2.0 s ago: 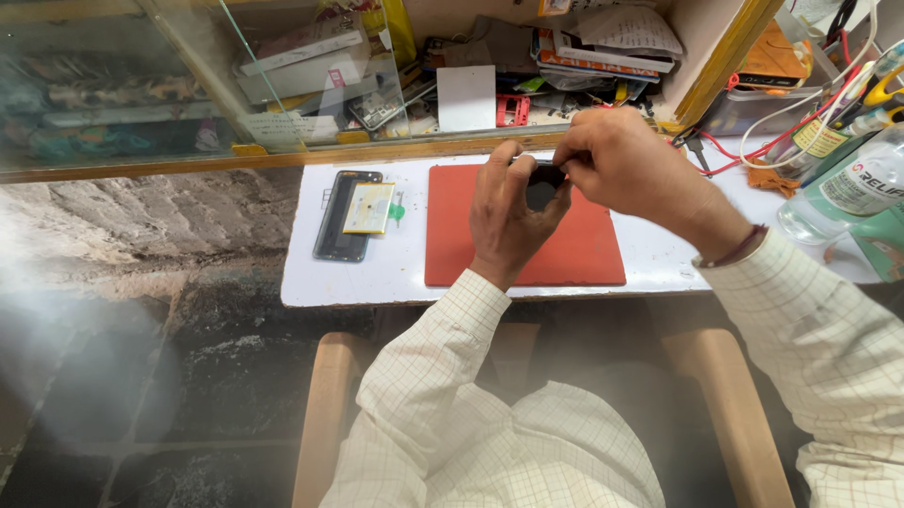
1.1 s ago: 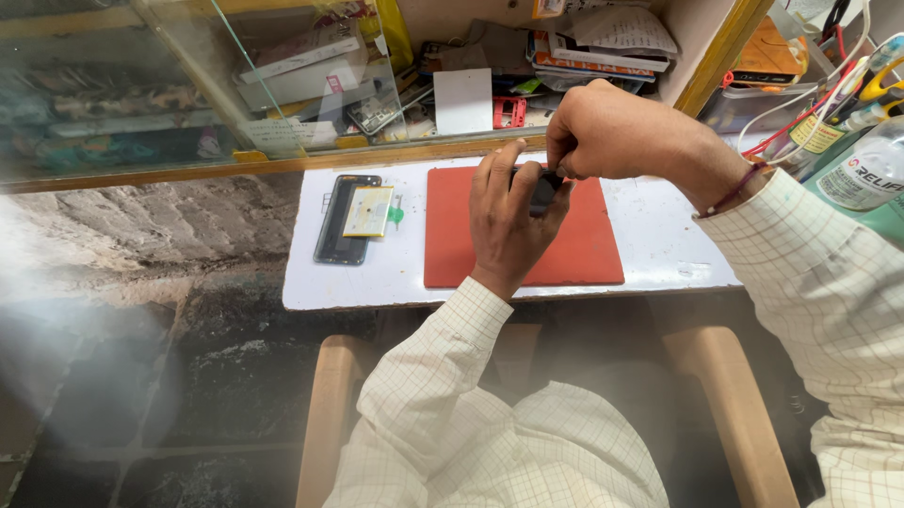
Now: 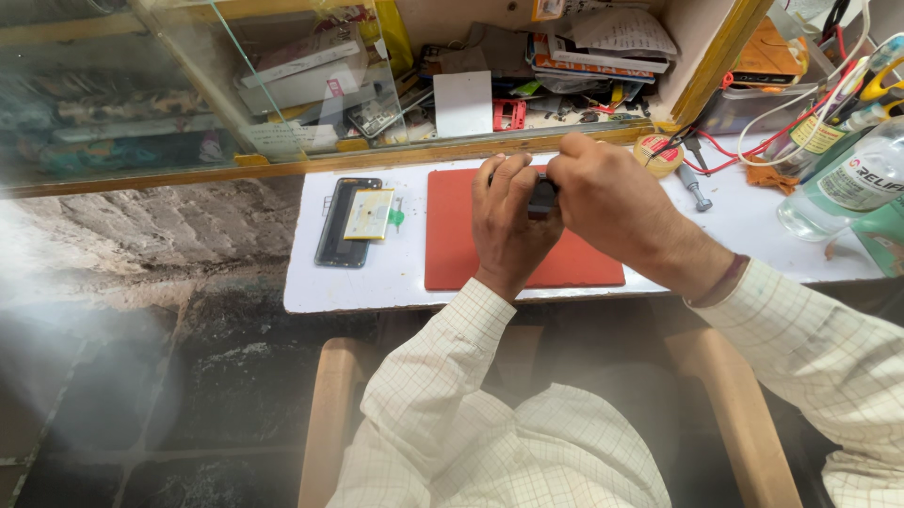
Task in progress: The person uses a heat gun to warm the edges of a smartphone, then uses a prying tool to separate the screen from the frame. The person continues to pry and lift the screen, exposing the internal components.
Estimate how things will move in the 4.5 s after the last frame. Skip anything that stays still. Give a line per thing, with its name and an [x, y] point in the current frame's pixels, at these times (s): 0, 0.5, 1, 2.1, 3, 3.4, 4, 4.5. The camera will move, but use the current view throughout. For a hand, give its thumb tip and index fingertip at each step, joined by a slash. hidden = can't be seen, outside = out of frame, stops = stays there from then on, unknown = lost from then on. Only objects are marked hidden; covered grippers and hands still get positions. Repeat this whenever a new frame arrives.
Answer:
black smartphone: [542, 196] [541, 198] [542, 197] [535, 193] [539, 190] [535, 192] [512, 191] [498, 195]
thin metal prying blade: hidden hidden hidden hidden hidden [556, 181] [519, 171] [506, 182]
left hand: [558, 188]/[534, 172] [566, 188]/[538, 174] [570, 187]/[540, 171] [566, 184]/[540, 173] [561, 184]/[543, 172] [560, 188]/[537, 171] [528, 180]/[498, 170] [516, 189]/[486, 174]
right hand: [567, 184]/[565, 185] [569, 170]/[555, 174] [569, 174]/[559, 177] [563, 176]/[557, 171] [578, 173]/[565, 175] [570, 185]/[562, 177] [534, 177]/[529, 167] [521, 186]/[517, 176]

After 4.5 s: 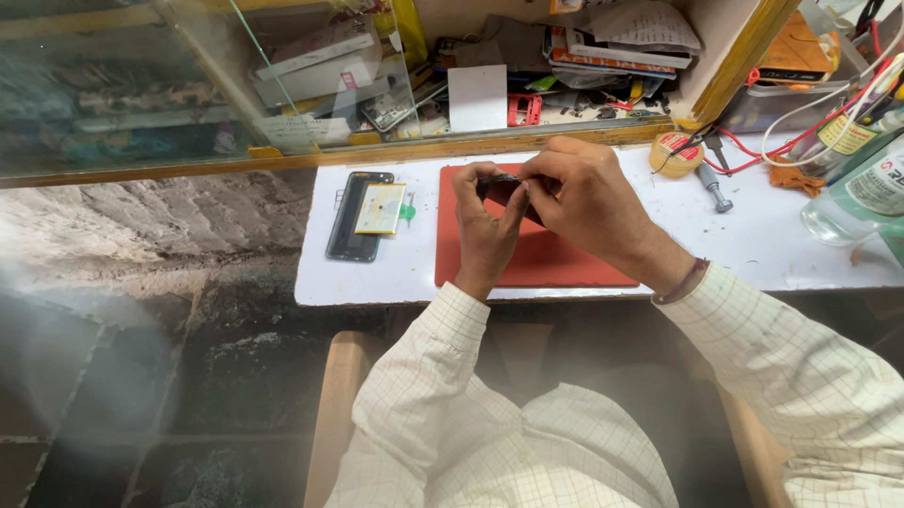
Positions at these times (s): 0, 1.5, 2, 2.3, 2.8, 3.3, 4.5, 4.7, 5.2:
black smartphone: [508, 192] [502, 195] [515, 203] [513, 203] [516, 207] [521, 206] [579, 198] [586, 198] [574, 195]
thin metal prying blade: [517, 179] hidden hidden hidden [528, 200] [554, 203] [620, 179] [617, 178] [611, 176]
left hand: [527, 186]/[496, 170] [521, 197]/[500, 185] [500, 175]/[495, 183] [493, 174]/[485, 185] [489, 176]/[479, 189] [488, 175]/[485, 178] [615, 179]/[567, 165] [619, 181]/[577, 159] [606, 186]/[567, 151]
right hand: [532, 183]/[528, 173] [529, 195]/[531, 189] [531, 188]/[529, 183] [541, 201]/[537, 195] [543, 201]/[534, 196] [558, 205]/[555, 198] [628, 186]/[633, 179] [628, 180]/[630, 174] [622, 173]/[625, 168]

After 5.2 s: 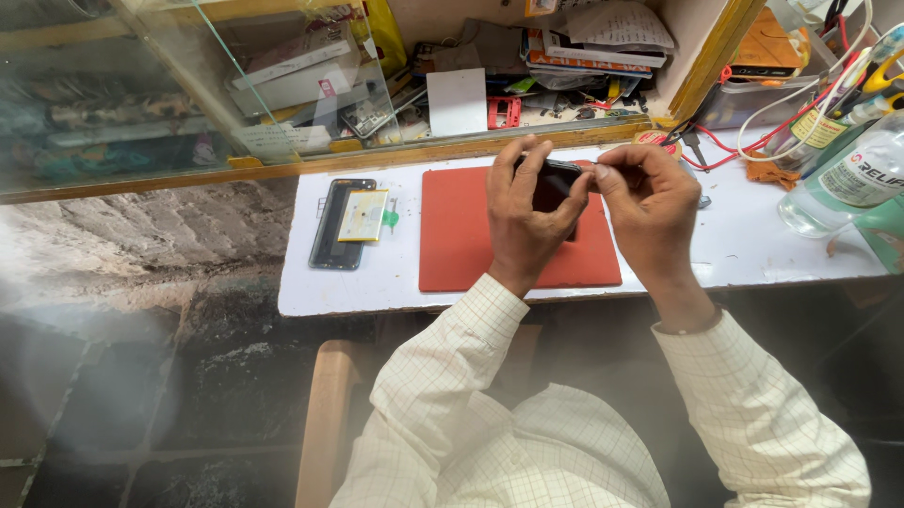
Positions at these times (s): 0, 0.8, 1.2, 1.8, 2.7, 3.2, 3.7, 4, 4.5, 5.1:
black smartphone: [554, 189] [535, 184] [534, 187] [534, 188] [536, 189] [538, 186] [541, 180] stops
thin metal prying blade: [589, 168] [563, 166] [562, 167] [560, 166] [560, 171] [561, 169] hidden hidden hidden hidden
left hand: [585, 178]/[545, 145] [564, 180]/[527, 145] [564, 181]/[526, 147] [565, 182]/[527, 149] [567, 185]/[525, 166] [566, 182]/[528, 161] [571, 168]/[530, 157] stops
right hand: [600, 166]/[603, 160] [571, 166]/[571, 161] [570, 166]/[570, 160] [569, 168]/[568, 161] stops

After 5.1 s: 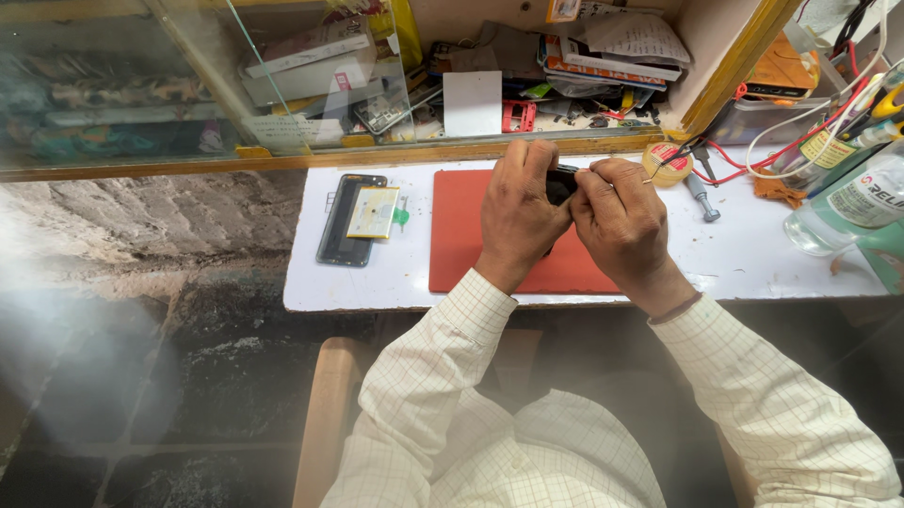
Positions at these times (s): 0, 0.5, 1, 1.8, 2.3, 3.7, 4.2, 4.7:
black smartphone: [559, 186] [559, 192] [556, 197] [554, 198] [551, 205] [505, 219] [494, 216] [482, 207]
thin metal prying blade: hidden hidden [575, 185] [573, 180] [573, 200] [524, 223] [535, 240] [538, 233]
left hand: [586, 180]/[551, 167] [584, 189]/[550, 169] [581, 195]/[547, 175] [577, 198]/[542, 172] [581, 209]/[552, 174] [508, 175]/[480, 175] [484, 169]/[453, 181] [441, 168]/[417, 184]
right hand: [584, 184]/[582, 171] [583, 181]/[583, 174] [587, 186]/[580, 177] [586, 181]/[582, 174] [584, 202]/[579, 196] [535, 225]/[532, 220] [541, 240]/[539, 234] [542, 235]/[538, 231]

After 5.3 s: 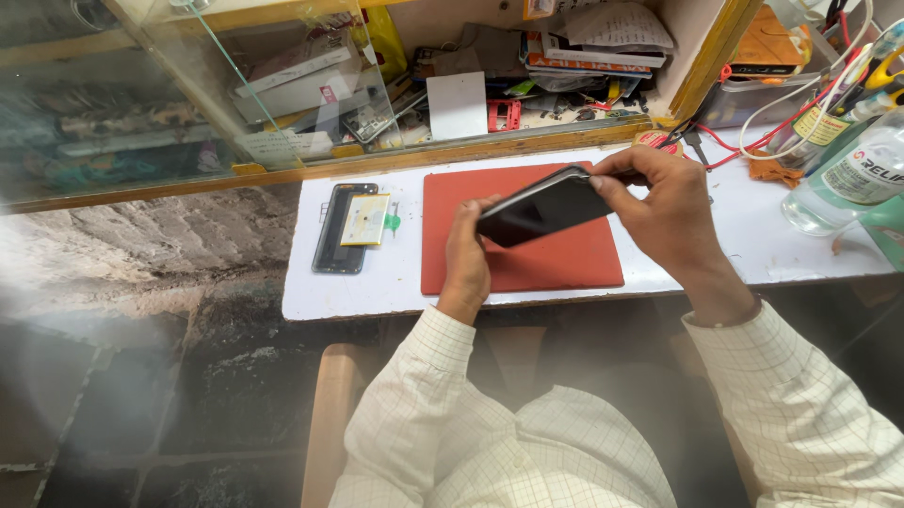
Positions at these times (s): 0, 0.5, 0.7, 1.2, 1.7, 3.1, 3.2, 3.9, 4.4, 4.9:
black smartphone: [544, 207] [519, 217] [510, 216] [516, 209] [518, 209] [525, 197] [525, 198] [521, 196] [498, 201] [498, 202]
thin metal prying blade: [586, 175] [526, 187] [510, 185] [551, 197] [548, 204] [542, 185] [543, 184] [545, 186] [537, 195] [530, 203]
left hand: [472, 205]/[491, 207] [563, 231]/[498, 184] [554, 216]/[490, 179] [554, 209]/[490, 189] [558, 207]/[495, 193] [547, 196]/[518, 176] [548, 196]/[518, 177] [533, 199]/[514, 176] [486, 161]/[477, 167] [491, 159]/[479, 165]
right hand: [597, 181]/[597, 173] [533, 185]/[536, 177] [520, 184]/[523, 177] [562, 196]/[558, 187] [559, 206]/[558, 196] [554, 191]/[553, 184] [554, 192]/[554, 184] [554, 190]/[549, 184] [524, 196]/[522, 194] [525, 210]/[524, 206]

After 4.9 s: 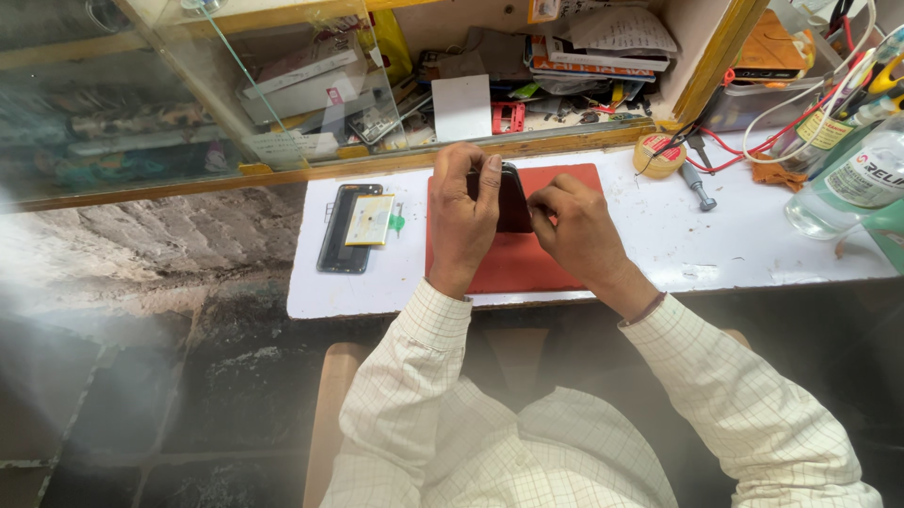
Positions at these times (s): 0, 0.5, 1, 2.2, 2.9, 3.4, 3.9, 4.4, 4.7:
black smartphone: [507, 200] [505, 194] [501, 194] [495, 192] [494, 198] stops
thin metal prying blade: [538, 202] [532, 210] hidden hidden [526, 214] [522, 213] [527, 218] hidden hidden
left hand: [501, 158]/[488, 164] [536, 177]/[494, 169] [530, 176]/[488, 170] [524, 173]/[481, 170] [508, 167]/[470, 166] [492, 169]/[458, 158] [488, 171]/[454, 163] [497, 174]/[460, 166] [500, 176]/[464, 167]

